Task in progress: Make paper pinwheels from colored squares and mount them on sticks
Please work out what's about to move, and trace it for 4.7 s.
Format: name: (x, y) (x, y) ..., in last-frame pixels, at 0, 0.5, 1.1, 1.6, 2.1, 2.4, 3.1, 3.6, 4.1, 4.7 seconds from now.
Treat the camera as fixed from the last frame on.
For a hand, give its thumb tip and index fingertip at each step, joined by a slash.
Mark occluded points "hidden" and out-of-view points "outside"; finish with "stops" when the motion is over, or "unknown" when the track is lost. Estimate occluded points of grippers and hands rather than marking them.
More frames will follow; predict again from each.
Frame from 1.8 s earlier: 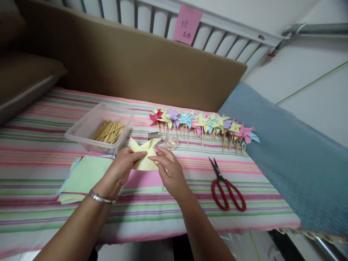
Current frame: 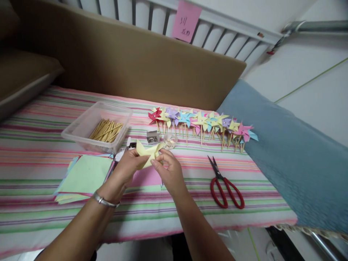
yellow paper pinwheel: (149, 154) (149, 157) (149, 158) (150, 158) (148, 155) (150, 157) (114, 131) (79, 124) (70, 125) (80, 127)
left hand: (155, 157)/(154, 154) (155, 157)/(154, 154) (157, 158)/(154, 158) (158, 159)/(154, 158) (154, 155)/(146, 159) (157, 158)/(154, 156) (120, 134)/(116, 132) (87, 125)/(81, 126) (72, 123)/(75, 125) (84, 125)/(87, 124)
right hand: (152, 161)/(154, 164) (154, 159)/(155, 164) (154, 159)/(157, 163) (155, 160)/(157, 165) (157, 156)/(158, 153) (155, 160)/(155, 160) (169, 150)/(166, 152) (157, 145)/(156, 146) (150, 141)/(150, 142) (150, 140)/(150, 141)

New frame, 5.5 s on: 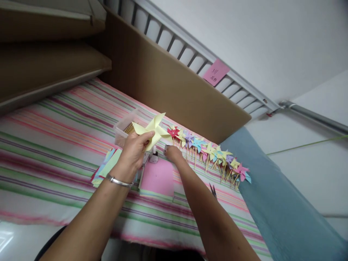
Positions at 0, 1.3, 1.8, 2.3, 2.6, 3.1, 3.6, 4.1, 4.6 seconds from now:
yellow paper pinwheel: (152, 131) (162, 138) (168, 143) (169, 142) (169, 143) (170, 149) (182, 168) stops
left hand: (158, 132)/(153, 130) (167, 141)/(162, 138) (171, 145)/(168, 141) (172, 145)/(168, 142) (172, 145)/(167, 144) (174, 151)/(168, 149) (188, 169)/(182, 167) stops
right hand: (165, 152)/(166, 151) (169, 182)/(168, 184) (170, 180)/(167, 180) (170, 177)/(166, 180) (168, 179)/(165, 178) (174, 177)/(172, 179) (188, 175)/(186, 175) stops

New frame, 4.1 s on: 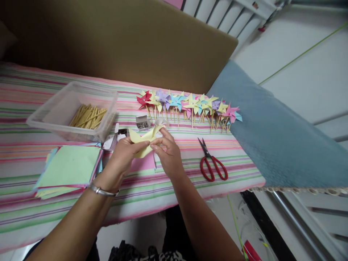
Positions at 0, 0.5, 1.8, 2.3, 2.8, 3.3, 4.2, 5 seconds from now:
left hand: (151, 142)/(149, 137) (151, 141)/(150, 136) (156, 145)/(153, 142) (157, 146)/(152, 145) (156, 146)/(151, 144) (156, 145)/(150, 146) (152, 145)/(151, 142) unknown

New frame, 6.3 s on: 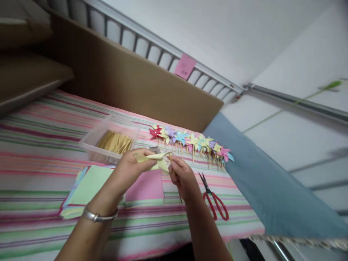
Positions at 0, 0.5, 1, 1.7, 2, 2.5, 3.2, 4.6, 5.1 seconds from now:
yellow paper pinwheel: (156, 159) (174, 179) (174, 177) (173, 176) (173, 176) (173, 176) (171, 174) (165, 172) (164, 173)
wooden stick: (176, 183) (177, 170) (177, 177) hidden hidden hidden hidden hidden hidden
left hand: (157, 160)/(159, 159) (174, 177)/(175, 179) (174, 176)/(176, 175) (172, 174)/(174, 173) (172, 174)/(175, 173) stops
right hand: (172, 163)/(169, 159) (178, 170)/(175, 170) (176, 175)/(175, 172) (175, 174)/(172, 172) (175, 174)/(173, 172) (176, 175)/(174, 173) (175, 174)/(173, 177) (170, 173)/(168, 167) (170, 174)/(168, 167)

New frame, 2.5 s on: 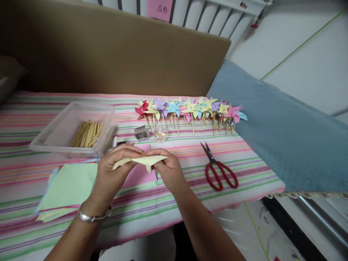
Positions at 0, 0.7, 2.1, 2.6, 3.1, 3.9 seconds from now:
yellow paper pinwheel: (145, 161) (142, 159) (137, 158) (137, 159) (127, 148) (111, 135)
right hand: (151, 158)/(147, 156) (149, 158)/(147, 162) (146, 157)/(141, 150) (146, 158)/(141, 150) (148, 158)/(144, 153) (146, 162)/(145, 165)

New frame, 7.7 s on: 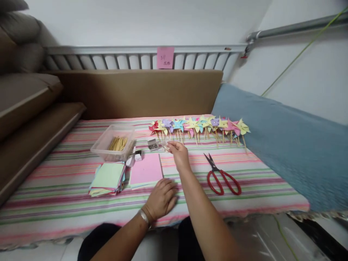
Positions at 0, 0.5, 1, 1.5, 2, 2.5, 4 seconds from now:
light green paper square: (108, 175) (108, 175) (108, 175) (108, 175) (108, 174) (112, 171) (138, 150)
left hand: (175, 198)/(180, 191) (155, 167)/(158, 168) (149, 160)/(153, 160) (120, 175)/(116, 168) (120, 176)/(114, 170) (105, 175)/(109, 169) (139, 151)/(138, 146)
right hand: (169, 145)/(168, 144) (153, 151)/(153, 150) (150, 153)/(150, 153) (147, 157)/(146, 156) (152, 165)/(151, 164) (155, 166)/(152, 166) (208, 173)/(207, 169)

